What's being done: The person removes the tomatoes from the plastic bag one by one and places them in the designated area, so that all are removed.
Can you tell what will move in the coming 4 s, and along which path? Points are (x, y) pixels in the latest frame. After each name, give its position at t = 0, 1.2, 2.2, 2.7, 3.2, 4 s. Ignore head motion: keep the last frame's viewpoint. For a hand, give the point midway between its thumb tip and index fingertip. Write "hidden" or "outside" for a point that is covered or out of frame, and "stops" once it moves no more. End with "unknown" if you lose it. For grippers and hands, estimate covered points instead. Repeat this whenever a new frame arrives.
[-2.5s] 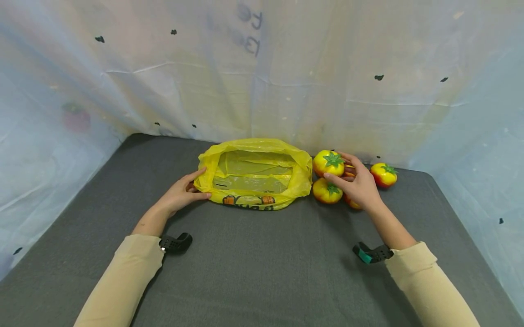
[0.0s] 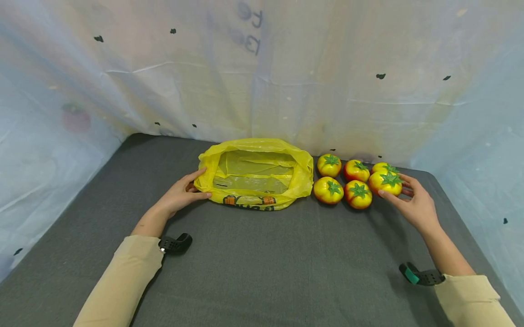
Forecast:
yellow-red tomato with green top: (385, 183) (390, 195) stops
left hand: (204, 180) (205, 180) (204, 179) (204, 172) stops
right hand: (389, 182) (393, 196) (392, 195) (393, 190) (388, 184) (365, 178)

